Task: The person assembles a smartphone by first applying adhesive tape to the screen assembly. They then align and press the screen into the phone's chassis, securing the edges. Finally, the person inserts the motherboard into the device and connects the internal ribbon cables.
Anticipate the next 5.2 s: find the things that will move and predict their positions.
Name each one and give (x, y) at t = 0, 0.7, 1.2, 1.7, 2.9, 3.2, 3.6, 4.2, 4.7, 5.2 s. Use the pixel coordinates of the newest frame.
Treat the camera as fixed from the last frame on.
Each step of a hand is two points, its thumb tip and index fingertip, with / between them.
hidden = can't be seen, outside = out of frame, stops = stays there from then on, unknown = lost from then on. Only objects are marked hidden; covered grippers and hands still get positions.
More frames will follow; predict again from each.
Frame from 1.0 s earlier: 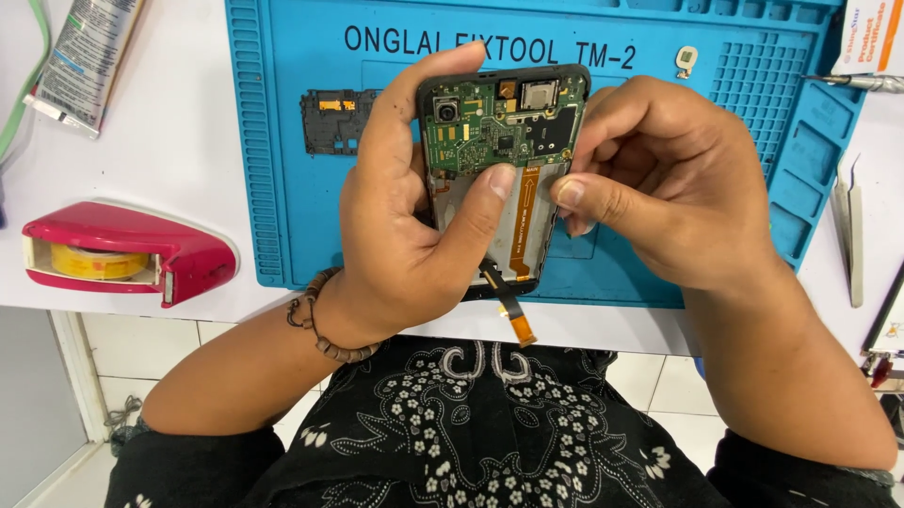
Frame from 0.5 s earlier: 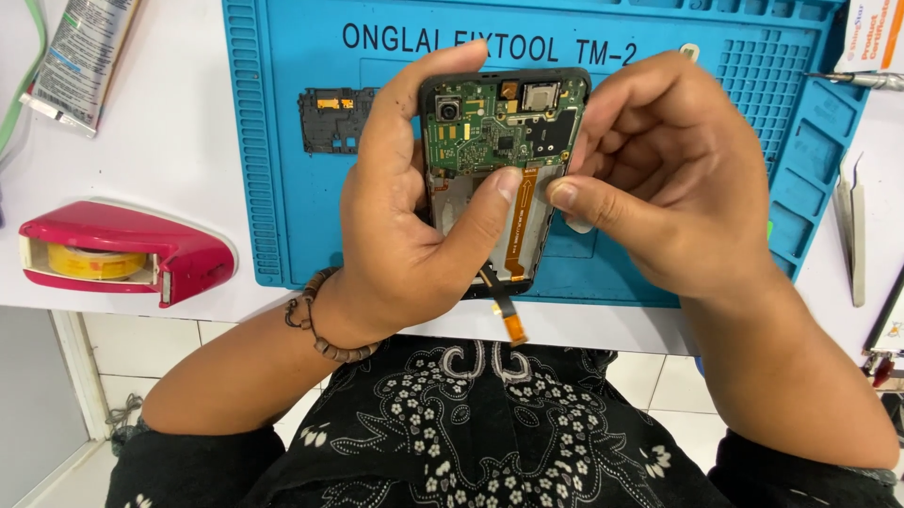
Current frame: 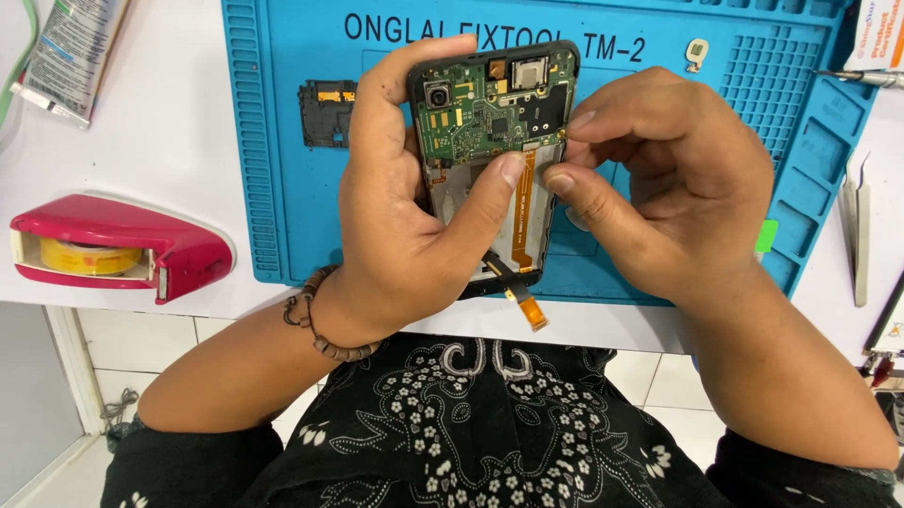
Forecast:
open smartphone chassis with green motherboard: (492, 164) (487, 161) (478, 165) (481, 164) (495, 174) (503, 181) (516, 175) (507, 160) (499, 155) (505, 166)
left hand: (513, 157)/(463, 49) (501, 149)/(452, 45) (515, 168)/(429, 87) (503, 169)/(434, 87) (523, 185)/(449, 117) (530, 173)/(500, 99) (541, 160)/(535, 85) (541, 149)/(463, 48) (534, 160)/(458, 57) (537, 175)/(477, 90)
right hand: (553, 175)/(590, 130) (542, 168)/(566, 133) (548, 177)/(560, 165) (551, 179)/(592, 143) (563, 145)/(584, 160) (573, 148)/(592, 151) (582, 150)/(599, 158) (571, 140)/(591, 140) (586, 146)/(591, 153) (600, 137)/(597, 156)

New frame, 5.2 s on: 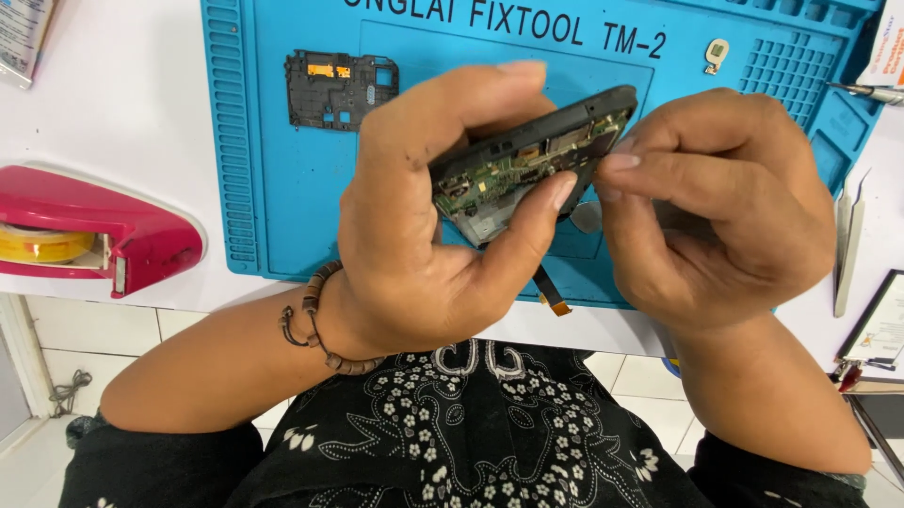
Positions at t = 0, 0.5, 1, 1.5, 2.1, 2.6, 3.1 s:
open smartphone chassis with green motherboard: (525, 169) (528, 198) (528, 228) (531, 232) (523, 236) (523, 250) (517, 291)
left hand: (563, 183)/(511, 86) (574, 203)/(512, 150) (569, 230)/(499, 194) (574, 239)/(510, 195) (570, 239)/(501, 193) (573, 250)/(502, 212) (559, 296)/(498, 252)
right hand: (625, 143)/(624, 164) (615, 179)/(627, 190) (603, 218)/(631, 214) (608, 206)/(626, 212) (600, 219)/(625, 219) (586, 245)/(626, 231) (578, 297)/(618, 270)

